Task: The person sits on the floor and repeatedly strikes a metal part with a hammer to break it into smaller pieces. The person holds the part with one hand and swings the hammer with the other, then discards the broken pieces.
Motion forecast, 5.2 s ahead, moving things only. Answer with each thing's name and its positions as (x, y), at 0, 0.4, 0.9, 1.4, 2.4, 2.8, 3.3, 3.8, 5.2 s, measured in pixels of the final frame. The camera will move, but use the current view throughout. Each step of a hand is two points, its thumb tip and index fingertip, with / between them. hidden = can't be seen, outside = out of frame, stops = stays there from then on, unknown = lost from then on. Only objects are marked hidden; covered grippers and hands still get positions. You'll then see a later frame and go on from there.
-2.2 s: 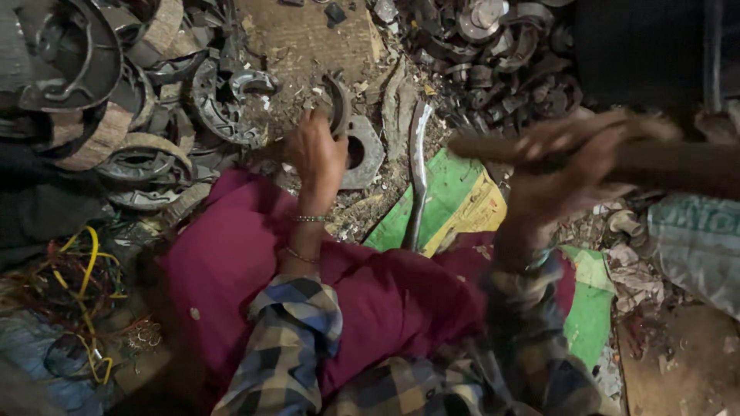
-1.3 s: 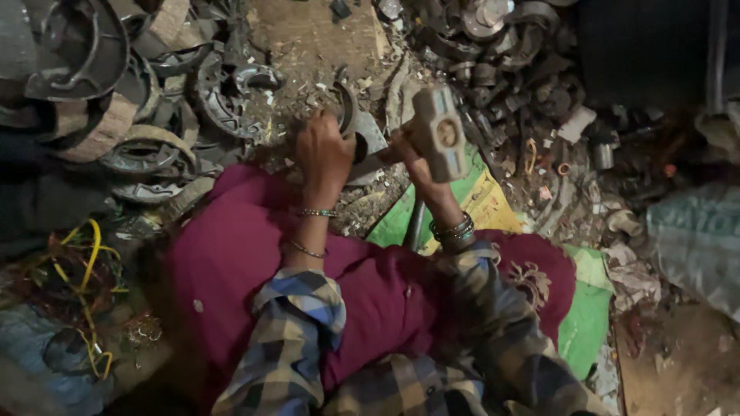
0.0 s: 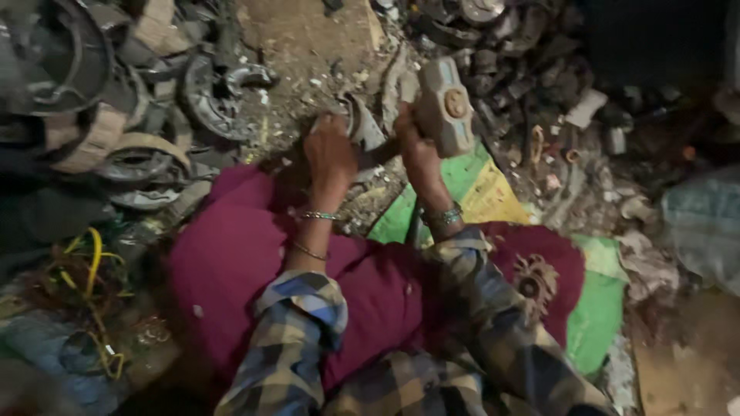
wooden-handled hammer: (428, 118) (447, 143) (442, 172) (452, 165) (437, 168) (420, 173) (533, 180) (451, 173) (439, 165)
left hand: (342, 139)/(343, 126) (360, 151)/(360, 128) (357, 150)/(358, 152) (365, 154)/(366, 158) (357, 164)/(360, 170) (360, 160)/(361, 167) (358, 163)/(361, 169) (359, 156)/(363, 155) (359, 151)/(362, 154)
right hand: (392, 118)/(393, 117) (402, 137)/(417, 130) (423, 191)/(442, 173) (422, 189)/(431, 178) (430, 191)/(436, 179) (408, 190)/(412, 192) (491, 204)/(496, 192) (440, 190)/(439, 185) (429, 182)/(432, 180)

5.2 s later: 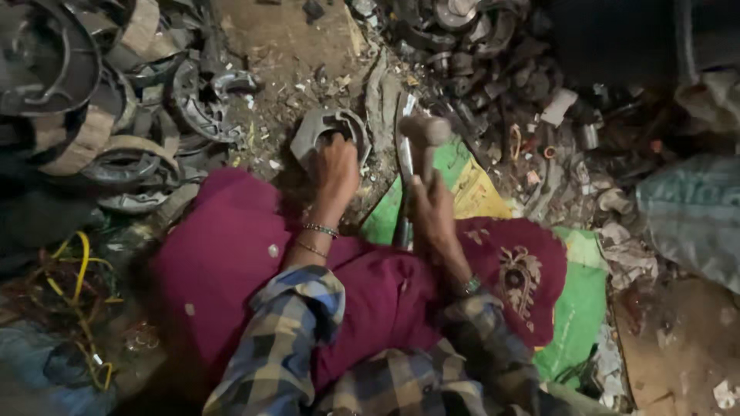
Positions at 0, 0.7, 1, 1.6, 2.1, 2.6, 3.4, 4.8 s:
wooden-handled hammer: (423, 164) (419, 164) (602, 156) (478, 148) (406, 184) (598, 180) (587, 174) (456, 174)
right hand: (415, 181)/(418, 179) (409, 181)/(417, 176) (539, 190)/(555, 157) (465, 164)/(455, 169) (392, 194)/(407, 185) (578, 209)/(572, 192) (527, 195)/(506, 186) (446, 166)/(439, 179)

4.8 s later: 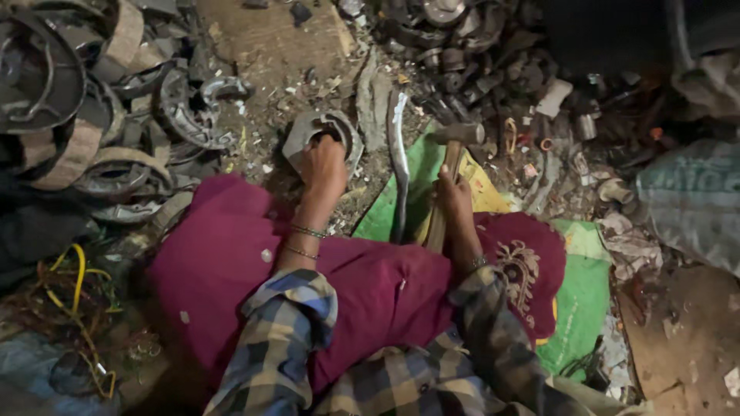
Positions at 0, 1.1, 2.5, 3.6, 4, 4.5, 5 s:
wooden-handled hammer: (450, 171) (447, 187) (456, 182) stops
curved metal brake shoe: (342, 127) (333, 134) (333, 134) (333, 134) (333, 134) (340, 136) (331, 143)
curved steel machete: (399, 164) (399, 164) (399, 164) (399, 164) (402, 181) (396, 157) (395, 156)
left hand: (335, 153)/(335, 154) (335, 165)/(316, 130) (365, 209)/(357, 203) (371, 276)/(367, 271) (379, 249)/(368, 241) (361, 155)/(325, 119) (337, 147)/(336, 130)
right hand: (442, 163)/(437, 176) (406, 210)/(424, 191) (696, 296)/(689, 272) (630, 183)/(644, 155) (381, 144)/(401, 144) (375, 181)/(407, 171) (391, 177)/(404, 177)

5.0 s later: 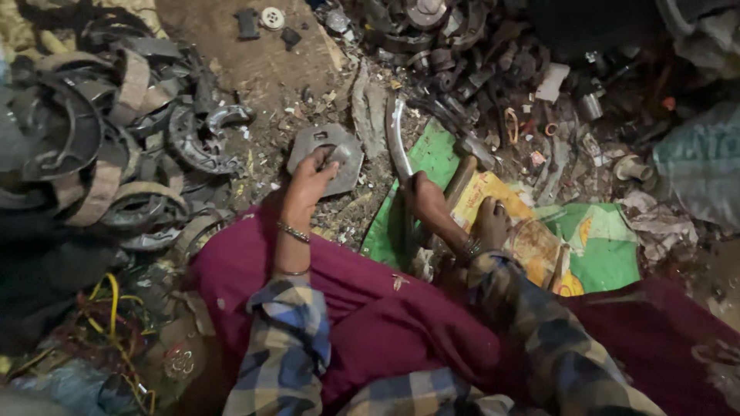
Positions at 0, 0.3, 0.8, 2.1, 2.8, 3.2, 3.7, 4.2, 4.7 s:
curved metal brake shoe: (334, 155) (326, 154) (320, 142) (321, 143) (321, 145) (321, 142) (321, 147) (337, 163) (338, 163)
curved steel machete: (400, 159) (387, 167) (387, 161) (423, 103) (509, 80) (375, 145) (363, 149) (574, 128) (522, 80)
left hand: (342, 157)/(340, 142) (328, 156)/(318, 143) (320, 159)/(315, 133) (324, 158)/(318, 136) (325, 153)/(319, 135) (319, 154)/(315, 138) (328, 163)/(322, 150) (337, 177)/(331, 160) (337, 172)/(332, 157)
right hand: (398, 181)/(411, 179) (391, 172)/(386, 171) (377, 186)/(382, 173) (401, 160)/(402, 154) (436, 141)/(427, 143) (382, 174)/(386, 177) (375, 176)/(382, 176) (424, 157)/(418, 156) (429, 146)/(420, 148)

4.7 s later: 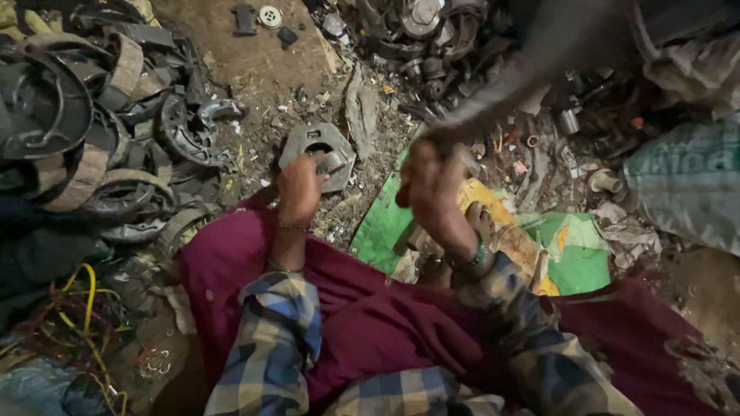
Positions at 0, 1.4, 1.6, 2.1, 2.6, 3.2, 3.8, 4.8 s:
curved steel machete: (509, 90) (410, 138) (359, 152) (359, 163) (453, 130) (536, 138) (543, 137) (382, 128)
left hand: (325, 173)/(322, 158) (329, 170)/(323, 158) (329, 167)/(324, 154) (328, 171)/(321, 157) (327, 178)/(321, 159) (329, 178)/(324, 159) (330, 178)/(323, 162) (324, 176)/(317, 174)
right hand: (419, 149)/(410, 151) (392, 173)/(392, 180) (366, 181)/(374, 175) (376, 185)/(379, 181) (398, 180)/(392, 180) (408, 173)/(402, 175) (394, 169)/(392, 168) (389, 173)/(388, 176)

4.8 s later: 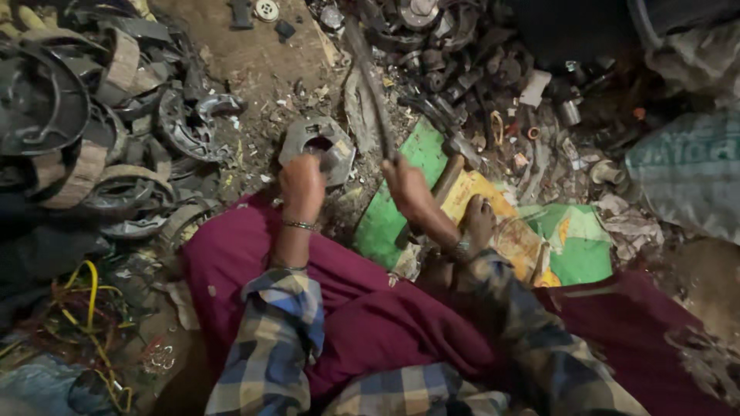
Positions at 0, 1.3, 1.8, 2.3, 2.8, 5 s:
curved steel machete: (382, 121) (412, 109) (387, 113) (365, 146) (360, 159) (504, 118)
right hand: (389, 167)/(389, 170) (395, 162)/(395, 163) (386, 163)/(394, 161) (371, 177)/(381, 173) (373, 180)/(376, 180) (421, 160)/(405, 170)

